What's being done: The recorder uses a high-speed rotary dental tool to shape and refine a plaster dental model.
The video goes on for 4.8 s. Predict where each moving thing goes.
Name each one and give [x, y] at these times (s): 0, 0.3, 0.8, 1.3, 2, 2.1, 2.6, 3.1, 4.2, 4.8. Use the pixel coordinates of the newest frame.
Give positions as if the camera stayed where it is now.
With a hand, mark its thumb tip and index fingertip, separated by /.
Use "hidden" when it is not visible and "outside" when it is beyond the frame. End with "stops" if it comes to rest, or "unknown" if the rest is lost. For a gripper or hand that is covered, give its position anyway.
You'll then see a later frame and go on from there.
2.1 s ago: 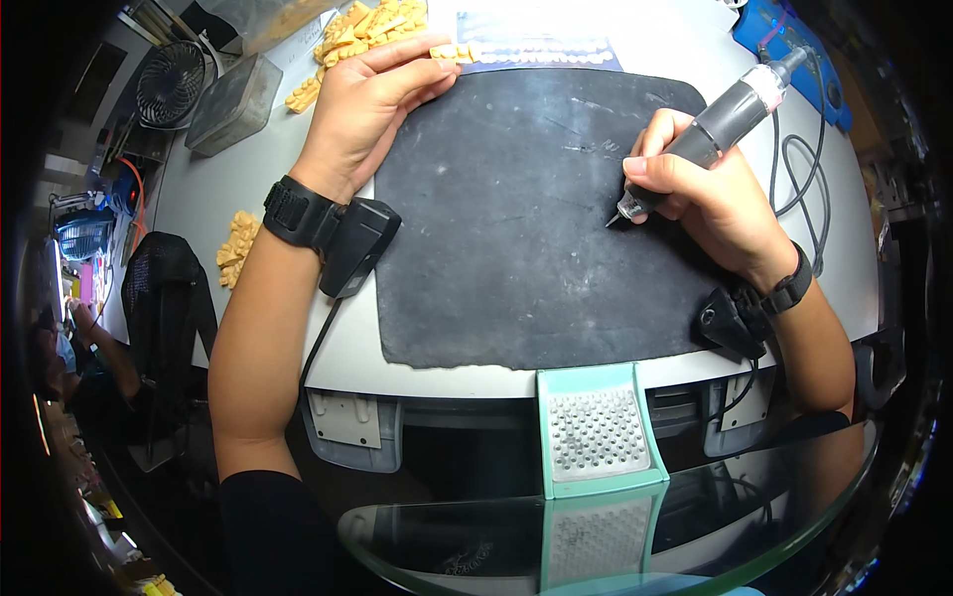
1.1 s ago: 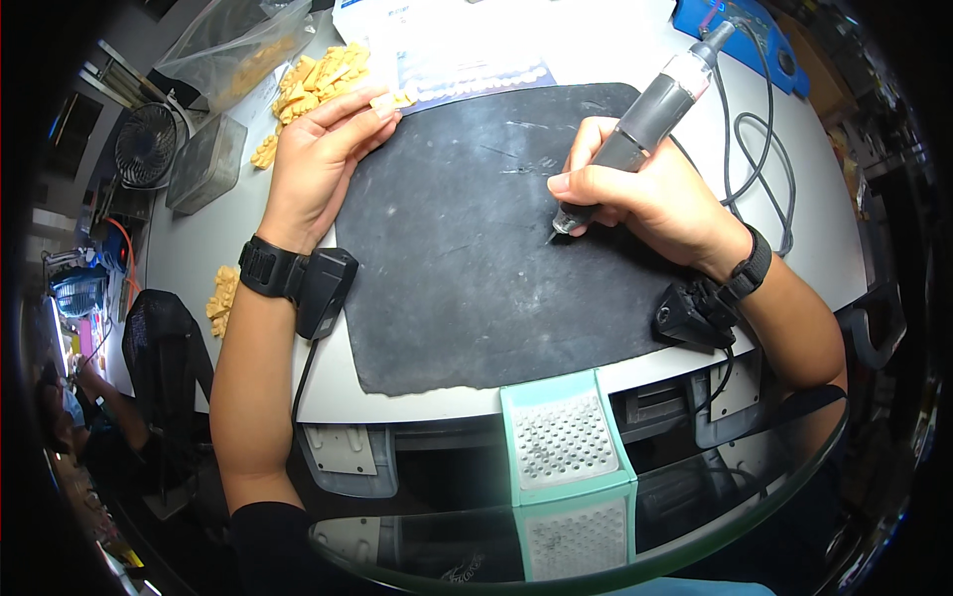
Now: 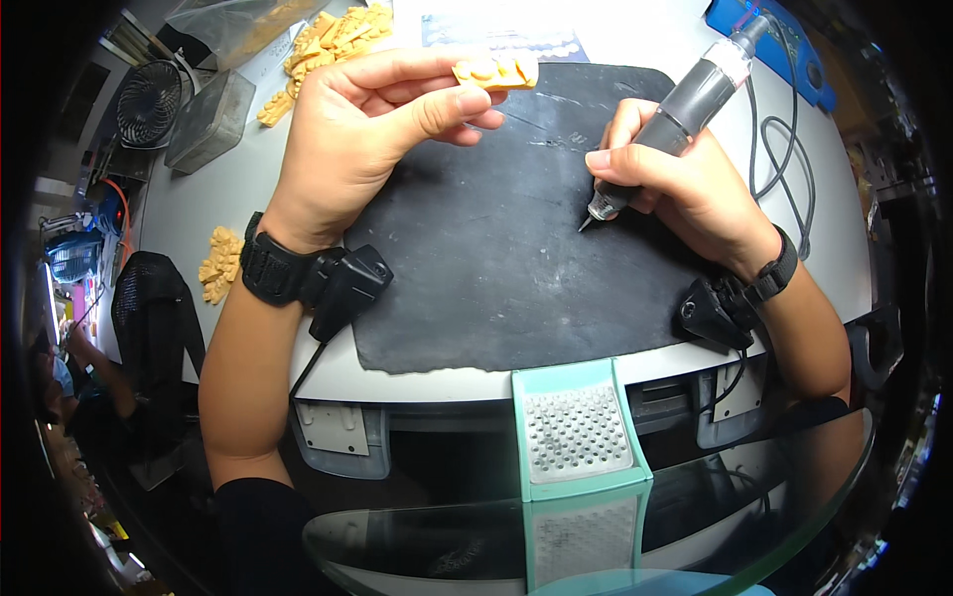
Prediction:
yellow plaster dental model: [496, 73] [513, 84] [506, 80] [504, 81] [512, 76] [514, 75] [513, 74] [512, 80] [519, 78] [502, 60]
left hand: [468, 100]/[480, 60] [481, 118]/[494, 66] [472, 103]/[492, 63] [465, 95]/[492, 56] [465, 103]/[484, 72] [463, 96]/[485, 66] [463, 90]/[490, 52] [456, 97]/[482, 50] [470, 99]/[495, 61] [453, 83]/[473, 39]

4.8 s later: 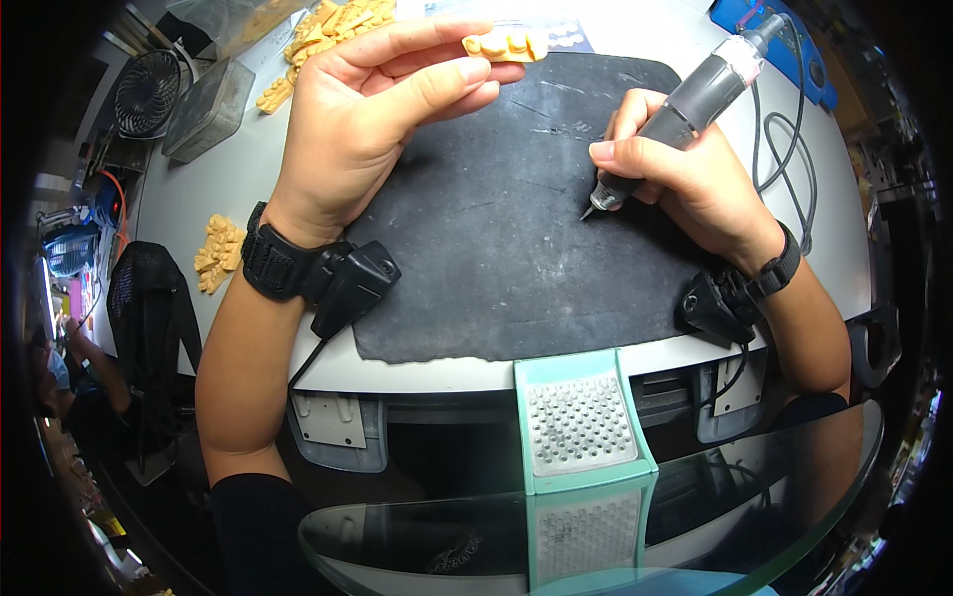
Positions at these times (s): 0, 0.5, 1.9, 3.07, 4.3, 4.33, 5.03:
yellow plaster dental model: [505, 45] [500, 45] [490, 57] [484, 53] [483, 47] [484, 49] [498, 44]
left hand: [454, 67]/[475, 24] [450, 60]/[471, 24] [453, 83]/[467, 43] [456, 69]/[466, 37] [463, 65]/[468, 30] [462, 65]/[468, 31] [481, 81]/[484, 23]

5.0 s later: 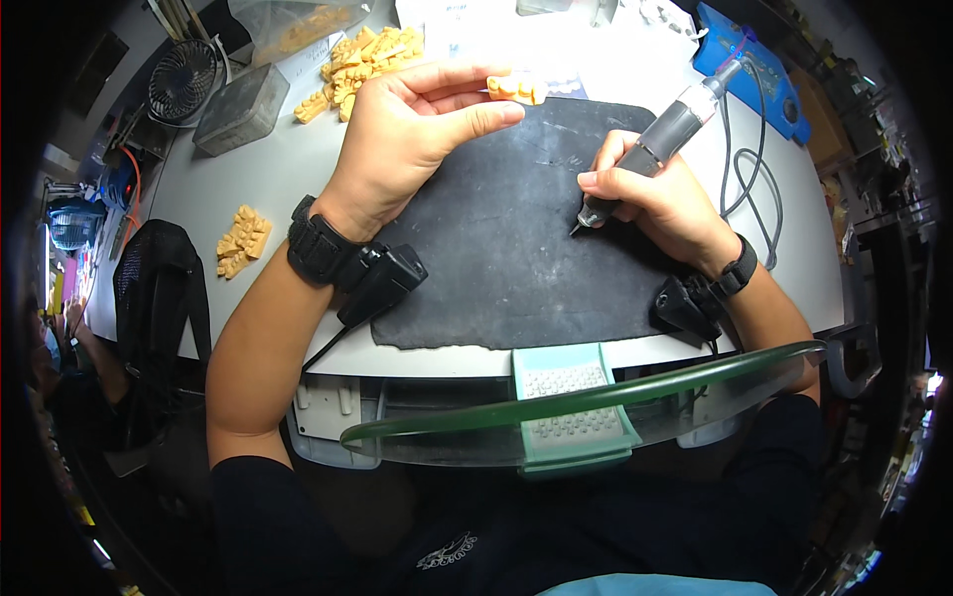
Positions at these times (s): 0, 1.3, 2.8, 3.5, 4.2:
yellow plaster dental model: [517, 88] [518, 99] [523, 114] stops
left hand: [502, 117]/[507, 70] [492, 115]/[500, 86] [498, 127]/[512, 98] stops

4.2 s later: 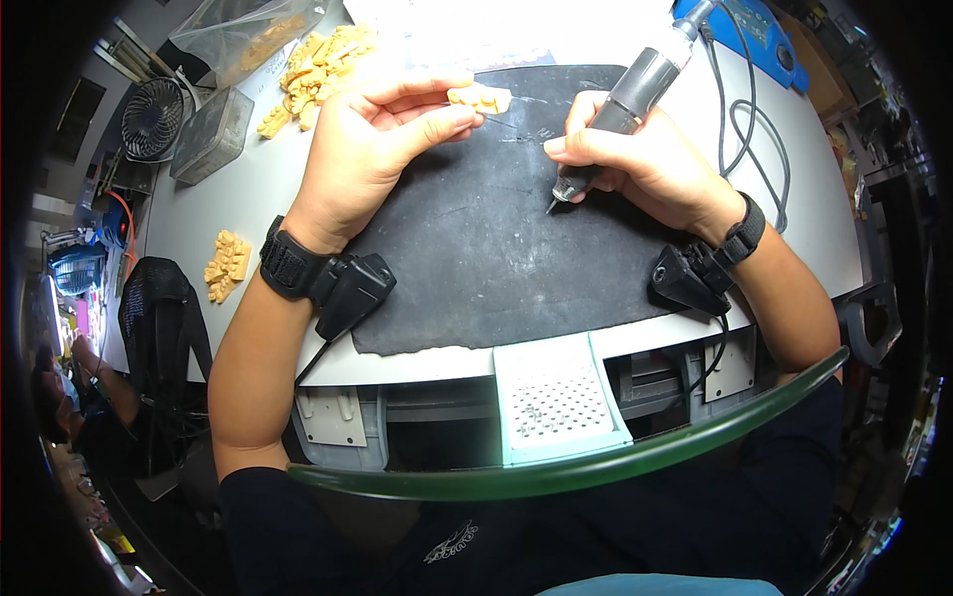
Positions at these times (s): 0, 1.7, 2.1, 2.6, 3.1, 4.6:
yellow plaster dental model: [479, 98] [478, 98] [484, 100] [513, 119] [526, 139] [530, 147]
gray rotary dental handpiece: [624, 107] [623, 110] [666, 98] [728, 96] [708, 151] [690, 159]
left hand: [457, 116]/[468, 78] [457, 117]/[466, 83] [456, 107]/[469, 81] [481, 120]/[508, 78] [472, 146]/[498, 96] [477, 144]/[493, 90]
right hand: [556, 150]/[580, 156] [554, 150]/[579, 158] [621, 88]/[605, 105] [646, 83]/[630, 17] [619, 153]/[637, 125] [629, 145]/[627, 116]

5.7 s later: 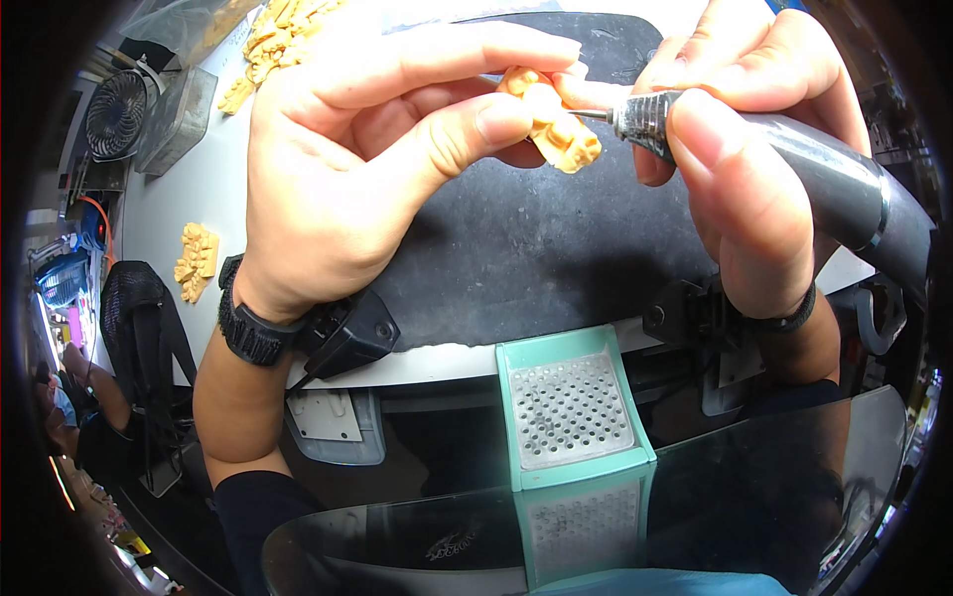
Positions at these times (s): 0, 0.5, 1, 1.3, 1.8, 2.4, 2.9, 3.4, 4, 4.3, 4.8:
gray rotary dental handpiece: [782, 159] [775, 158] [770, 175] [771, 164] stops
left hand: [481, 128]/[510, 49] [480, 114]/[505, 30] [475, 123]/[508, 34] [439, 120]/[470, 35] [488, 124]/[521, 31] [460, 120]/[489, 31] [453, 120]/[483, 37] stops

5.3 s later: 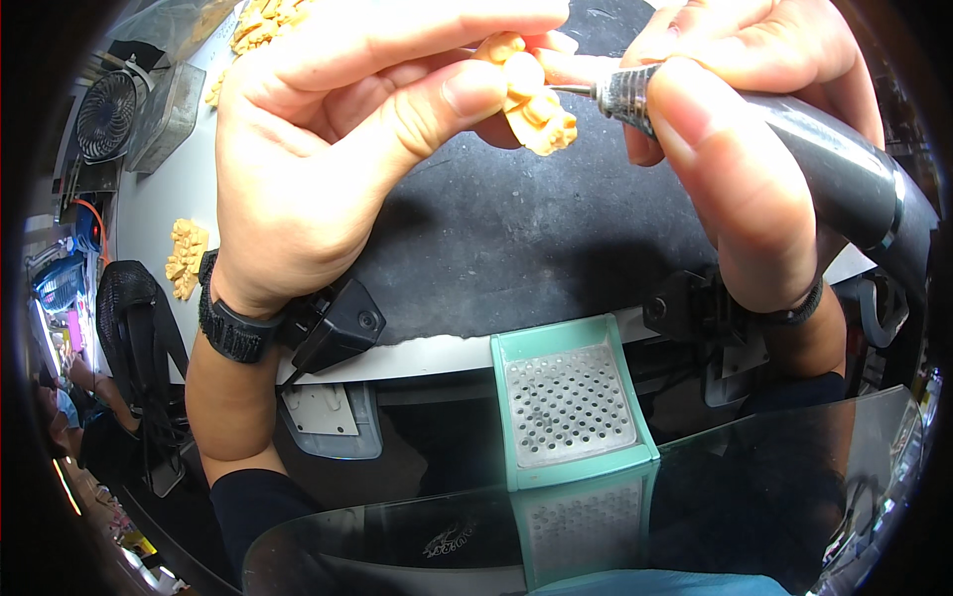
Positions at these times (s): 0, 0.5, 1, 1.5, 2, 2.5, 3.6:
left hand: [440, 102]/[468, 9] [437, 111]/[468, 11] [428, 108]/[451, 8] [441, 105]/[469, 12] [446, 106]/[464, 4] [433, 110]/[456, 9] [419, 90]/[452, 4]
right hand: [692, 126]/[729, 112] [668, 120]/[707, 103] [676, 125]/[714, 110] [666, 120]/[705, 105] [657, 120]/[702, 106] [658, 122]/[701, 109] [649, 116]/[699, 105]

